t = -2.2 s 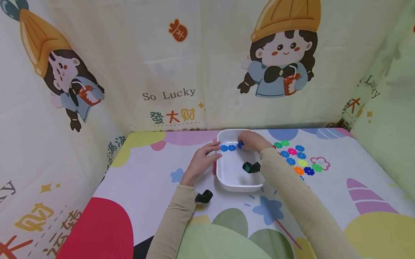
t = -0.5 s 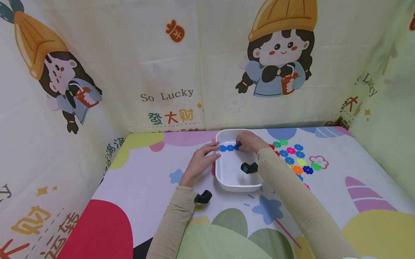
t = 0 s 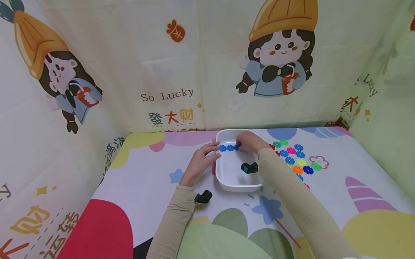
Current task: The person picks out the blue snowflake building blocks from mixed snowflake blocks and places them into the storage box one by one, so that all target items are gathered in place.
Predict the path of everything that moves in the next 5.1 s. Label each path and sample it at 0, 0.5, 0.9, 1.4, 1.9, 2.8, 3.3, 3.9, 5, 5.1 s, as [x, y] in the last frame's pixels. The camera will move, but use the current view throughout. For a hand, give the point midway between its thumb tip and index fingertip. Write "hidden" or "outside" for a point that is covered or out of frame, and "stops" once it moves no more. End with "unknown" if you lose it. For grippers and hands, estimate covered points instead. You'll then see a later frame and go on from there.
right hand: [238, 148] [238, 149] [238, 148] [246, 139] [277, 154] [304, 182] [298, 181] stops

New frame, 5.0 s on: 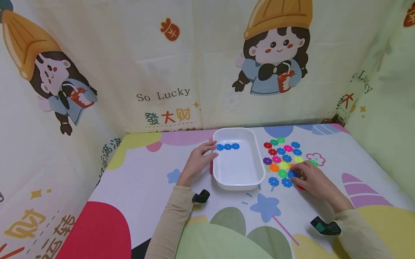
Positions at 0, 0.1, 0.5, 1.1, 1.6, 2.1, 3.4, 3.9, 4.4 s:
blue snowflake block: [292, 174] [293, 174] [293, 174] [294, 175] [288, 171] [273, 157] [224, 145] [222, 152] [222, 155]
right hand: [292, 178] [292, 178] [292, 178] [294, 180] [289, 175] [274, 160] [223, 146] [221, 154] [222, 155]

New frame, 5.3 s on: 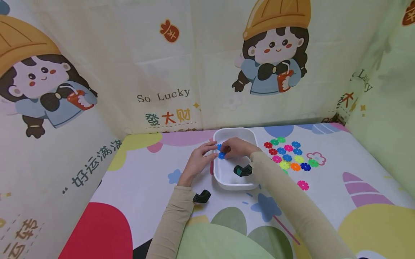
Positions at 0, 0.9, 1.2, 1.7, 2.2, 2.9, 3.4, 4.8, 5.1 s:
right hand: [222, 156] [222, 156] [222, 155] [233, 143] [263, 144] [292, 167] [296, 175] [288, 185] [288, 186]

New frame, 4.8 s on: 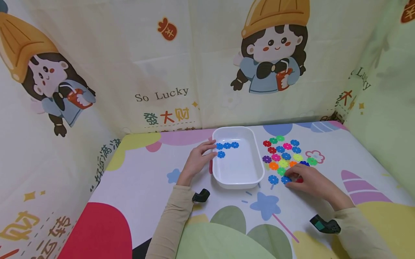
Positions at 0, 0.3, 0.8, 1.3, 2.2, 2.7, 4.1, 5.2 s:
blue snowflake block: [286, 180] [286, 180] [285, 180] [287, 181] [288, 182] [287, 169] [245, 135] [229, 142]
right hand: [287, 184] [287, 184] [286, 184] [285, 186] [287, 186] [287, 173] [244, 138] [229, 144]

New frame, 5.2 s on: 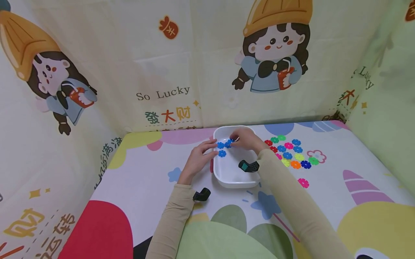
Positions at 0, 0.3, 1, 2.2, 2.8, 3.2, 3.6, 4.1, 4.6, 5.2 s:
blue snowflake block: [230, 142] [230, 144] [230, 150] stops
right hand: [230, 143] [230, 145] [230, 151] [231, 153] [230, 153] [230, 153] [230, 154] [230, 154] [231, 150] [246, 143]

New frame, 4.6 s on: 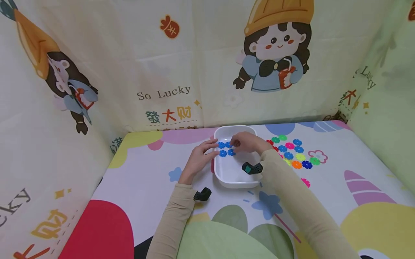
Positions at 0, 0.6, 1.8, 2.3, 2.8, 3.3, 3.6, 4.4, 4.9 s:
right hand: [232, 149] [247, 142] [286, 169] [281, 178] [278, 182] [276, 183] stops

